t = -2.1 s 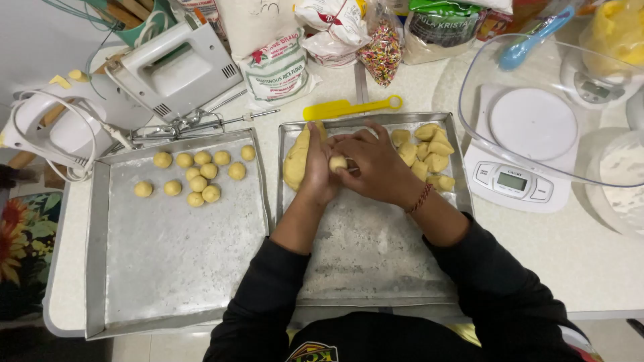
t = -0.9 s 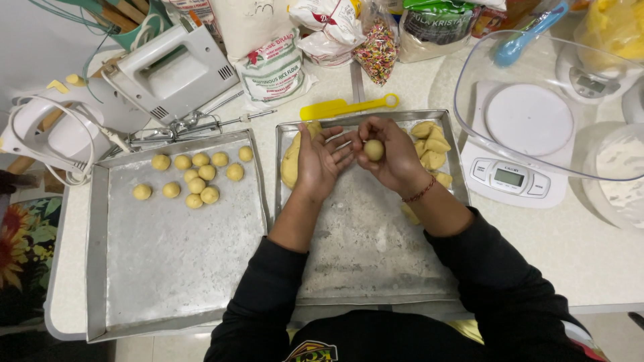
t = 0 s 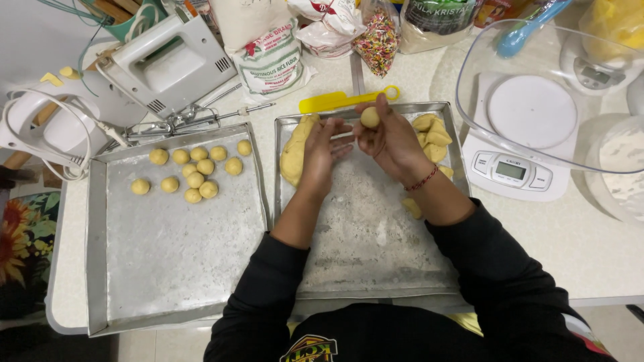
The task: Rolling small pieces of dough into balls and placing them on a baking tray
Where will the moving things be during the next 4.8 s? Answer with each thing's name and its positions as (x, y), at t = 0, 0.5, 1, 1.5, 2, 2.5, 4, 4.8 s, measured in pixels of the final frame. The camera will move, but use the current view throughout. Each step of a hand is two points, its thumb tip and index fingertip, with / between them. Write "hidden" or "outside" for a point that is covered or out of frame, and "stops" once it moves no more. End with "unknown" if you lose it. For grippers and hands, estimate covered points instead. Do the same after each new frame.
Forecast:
round yellow dough ball: (370, 118) (360, 127) (352, 127) (234, 174) (242, 186) (250, 197) stops
small yellow dough piece: hidden hidden hidden hidden hidden (358, 153) (371, 159) (356, 160)
left hand: (328, 120)/(339, 121) (370, 140)/(356, 121) (366, 136)/(351, 125) (246, 183)/(230, 174) (295, 171)/(280, 157) (337, 124)/(359, 145) (343, 141)/(348, 157) (361, 154)/(348, 171)
right hand: (383, 96)/(358, 109) (375, 101)/(350, 113) (367, 107)/(358, 120) (375, 139)/(380, 136) (390, 126)/(409, 133) (357, 155)/(362, 150) (365, 164)/(368, 140) (347, 169)/(346, 148)

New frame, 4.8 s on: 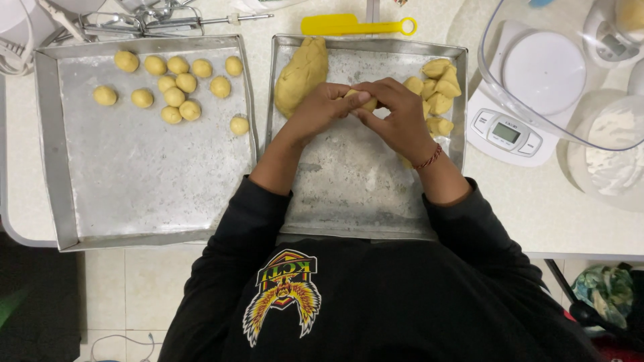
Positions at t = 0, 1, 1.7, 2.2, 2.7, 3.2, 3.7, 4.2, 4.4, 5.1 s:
small yellow dough piece: (363, 100) (345, 76) (366, 85) (362, 101) (375, 101) (370, 107) (370, 88) (370, 76) (366, 82) (356, 90)
left hand: (370, 93)/(353, 111) (339, 64)/(361, 66) (360, 86)/(359, 57) (372, 90)/(353, 113) (369, 91)/(356, 112) (367, 96)/(351, 116) (361, 81)/(364, 90) (358, 87)/(363, 87) (364, 91)/(356, 92) (349, 69)/(360, 87)
right hand: (351, 108)/(354, 84) (382, 90)/(383, 60) (362, 89)/(368, 108) (363, 96)/(370, 114) (357, 106)/(365, 125) (352, 114)/(366, 121) (361, 93)/(370, 88) (365, 89)/(375, 56) (359, 97)/(367, 65) (352, 99)/(357, 76)

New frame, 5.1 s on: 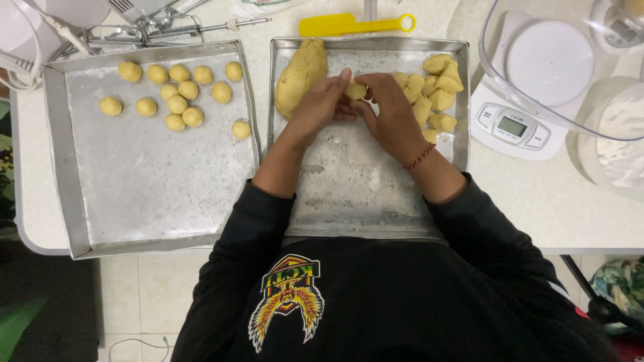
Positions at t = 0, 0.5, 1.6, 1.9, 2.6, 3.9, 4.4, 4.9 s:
left hand: (348, 70)/(360, 86) (357, 70)/(359, 103) (357, 74)/(357, 118) (349, 69)/(357, 115) (320, 58)/(375, 107) (311, 51)/(373, 68) (328, 55)/(368, 85) (306, 57)/(342, 86)
right hand: (352, 99)/(355, 76) (346, 105)/(354, 96) (344, 109)/(363, 86) (344, 111)/(356, 86) (376, 89)/(370, 95) (335, 115)/(337, 80) (383, 80)/(395, 121) (320, 154)/(319, 99)

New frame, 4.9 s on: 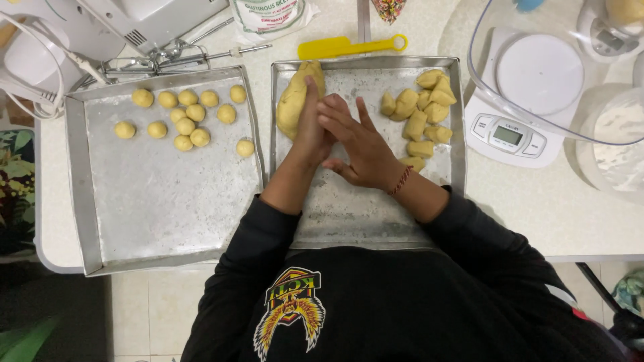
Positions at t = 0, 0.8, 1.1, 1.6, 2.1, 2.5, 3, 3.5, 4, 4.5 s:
small yellow dough piece: hidden hidden hidden hidden hidden hidden (325, 114) (354, 119) (384, 123) (325, 113)
left hand: (305, 78)/(340, 103) (318, 76)/(369, 122) (337, 79)/(368, 109) (305, 79)/(325, 116) (305, 79)/(358, 88) (332, 79)/(368, 103) (309, 77)/(332, 118) (306, 78)/(372, 96) (338, 82)/(369, 108) (305, 75)/(331, 116)
right hand: (320, 168)/(317, 116) (369, 96)/(386, 120) (373, 100)/(380, 115) (335, 145)/(331, 109) (356, 108)/(351, 87) (383, 97)/(387, 133) (339, 152)/(334, 114) (352, 109)/(350, 85) (365, 107)/(371, 111) (331, 143)/(327, 114)

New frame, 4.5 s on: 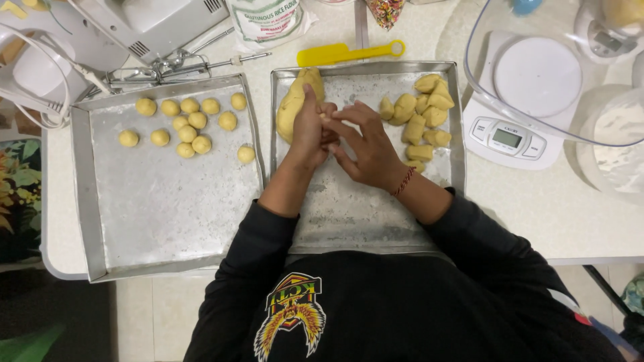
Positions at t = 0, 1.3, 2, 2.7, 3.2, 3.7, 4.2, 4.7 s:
small yellow dough piece: (324, 119) hidden (339, 123) (337, 126) (335, 127) (332, 128) (331, 130) (329, 132)
left hand: (303, 81)/(330, 121) (316, 83)/(345, 102) (322, 85)/(356, 106) (319, 87)/(352, 99) (309, 86)/(341, 101) (318, 85)/(340, 100) (320, 85)/(353, 103) (312, 82)/(347, 98)
right hand: (330, 147)/(325, 120) (322, 142)/(321, 116) (335, 133)/(338, 104) (337, 132)/(333, 111) (323, 143)/(327, 133) (329, 137)/(329, 105) (332, 141)/(333, 120) (326, 141)/(324, 110)

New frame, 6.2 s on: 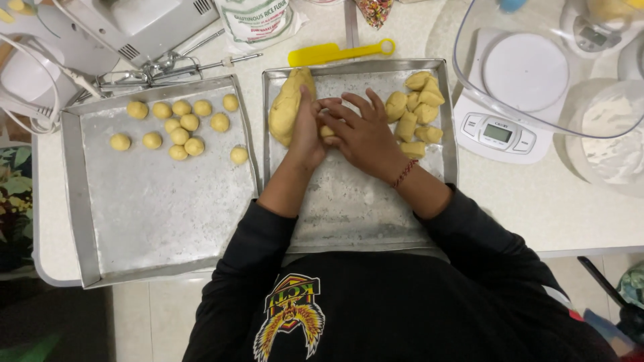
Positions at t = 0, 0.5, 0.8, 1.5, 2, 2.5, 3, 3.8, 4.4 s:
small yellow dough piece: (327, 132) (330, 127) (331, 123) (334, 119) (329, 121) (323, 124) (323, 124) (327, 122) (323, 133)
left hand: (301, 88)/(338, 101) (305, 93)/(335, 104) (311, 89)/(345, 108) (297, 86)/(342, 108) (309, 93)/(346, 105) (308, 87)/(338, 99) (314, 85)/(340, 100) (304, 82)/(343, 98) (304, 91)/(336, 102)
right hand: (321, 140)/(320, 115) (320, 142)/(318, 120) (325, 134)/(328, 111) (336, 124)/(333, 96) (324, 129)/(320, 114) (316, 142)/(320, 112) (320, 135)/(322, 111) (326, 132)/(328, 112) (320, 142)/(319, 115)

